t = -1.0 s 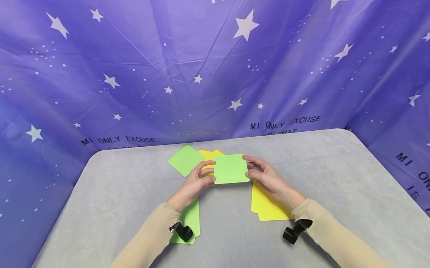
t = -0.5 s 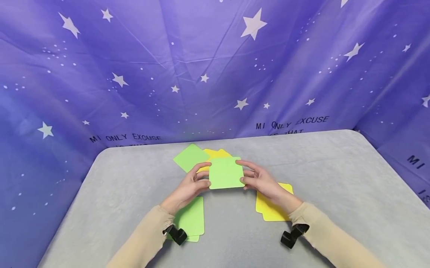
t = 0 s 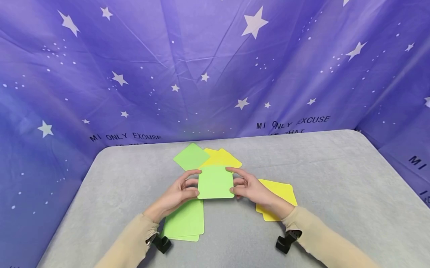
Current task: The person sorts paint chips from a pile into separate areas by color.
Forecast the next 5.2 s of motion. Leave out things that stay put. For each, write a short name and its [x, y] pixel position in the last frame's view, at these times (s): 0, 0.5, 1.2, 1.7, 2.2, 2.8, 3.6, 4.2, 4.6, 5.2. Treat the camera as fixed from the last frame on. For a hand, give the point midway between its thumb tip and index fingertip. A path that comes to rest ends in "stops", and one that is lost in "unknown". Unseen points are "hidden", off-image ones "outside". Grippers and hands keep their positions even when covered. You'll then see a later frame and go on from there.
green square paint chip: [216, 182] [204, 193] [178, 208] [188, 210] stops
yellow square paint chip: [223, 160] [223, 160] [223, 160] [223, 160] [223, 160] [223, 160] [223, 160] [224, 168] [229, 171] [237, 173]
left hand: [203, 183] [189, 193] [168, 206] [158, 203] [174, 198] [194, 185] [210, 178] [212, 176] [211, 176] [216, 174]
right hand: [231, 180] [219, 193] [198, 204] [200, 206] [211, 197] [226, 182] [241, 163] [241, 158] [244, 162] [249, 167]

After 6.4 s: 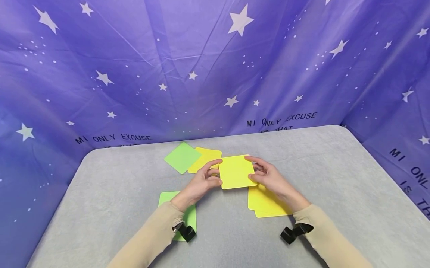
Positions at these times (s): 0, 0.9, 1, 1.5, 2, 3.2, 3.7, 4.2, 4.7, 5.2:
yellow square paint chip: [237, 171] [256, 174] [259, 175] [269, 185] [270, 193] stops
left hand: [225, 172] [245, 172] [247, 173] [256, 183] [244, 193] [212, 182] [197, 175] [177, 160] [168, 154] [173, 151]
right hand: [251, 168] [269, 173] [271, 174] [282, 185] [287, 191] [251, 184] [237, 178] [224, 169] [211, 166] [202, 165]

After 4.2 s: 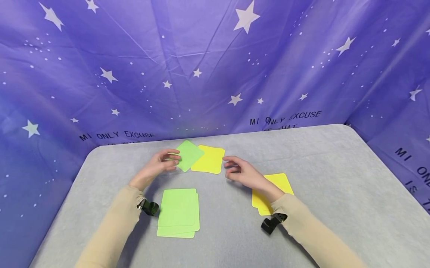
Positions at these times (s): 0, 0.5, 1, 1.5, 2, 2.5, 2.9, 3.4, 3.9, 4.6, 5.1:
green square paint chip: [187, 156] [187, 156] [187, 155] [188, 157] [190, 160] [195, 162] [202, 161] [205, 165] [201, 169] [189, 189] [182, 202]
left hand: [180, 158] [171, 152] [177, 149] [179, 152] [179, 157] [184, 158] [189, 158] [193, 163] [189, 168] [177, 188] [170, 201]
right hand: [228, 168] [214, 164] [206, 163] [202, 162] [205, 162] [212, 164] [218, 164] [222, 163] [217, 167] [206, 185] [198, 199]

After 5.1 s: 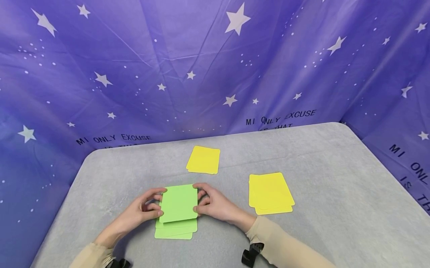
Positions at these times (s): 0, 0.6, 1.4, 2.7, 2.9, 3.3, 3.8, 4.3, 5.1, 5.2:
green square paint chip: [179, 203] [173, 211] [172, 215] stops
yellow square paint chip: [204, 159] [204, 159] [204, 159] [204, 159] [202, 166] [202, 166] [202, 166] [205, 167] [218, 167] [220, 167]
left hand: [166, 202] [160, 210] [158, 202] [189, 160] [190, 159] [191, 161] [195, 166] [197, 169] [208, 169] [210, 169]
right hand: [195, 199] [190, 209] [195, 209] [223, 164] [221, 162] [223, 161] [226, 163] [227, 166] [237, 165] [239, 165]

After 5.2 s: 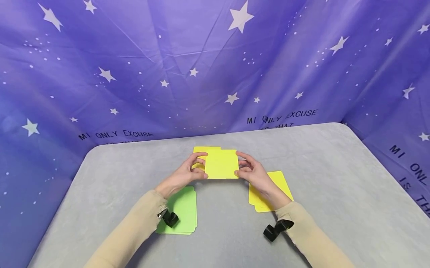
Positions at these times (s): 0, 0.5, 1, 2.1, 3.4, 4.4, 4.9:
yellow square paint chip: [222, 164] [226, 165] [235, 168] [258, 178] [259, 194] stops
left hand: [211, 166] [215, 167] [224, 170] [247, 182] [230, 188] [202, 168] [195, 161]
right hand: [240, 163] [244, 164] [253, 168] [278, 178] [275, 182] [235, 168] [227, 160]

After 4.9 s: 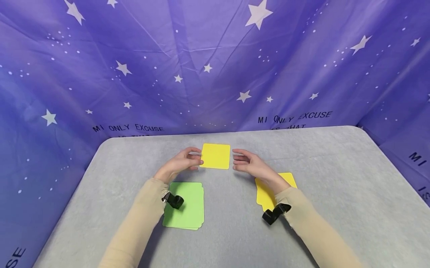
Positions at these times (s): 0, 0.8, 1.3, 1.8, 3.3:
yellow square paint chip: [216, 156] [220, 156] [225, 158] [231, 159] [255, 168]
left hand: [205, 158] [204, 157] [212, 159] [217, 157] [240, 166]
right hand: [236, 159] [240, 156] [242, 158] [249, 158] [273, 166]

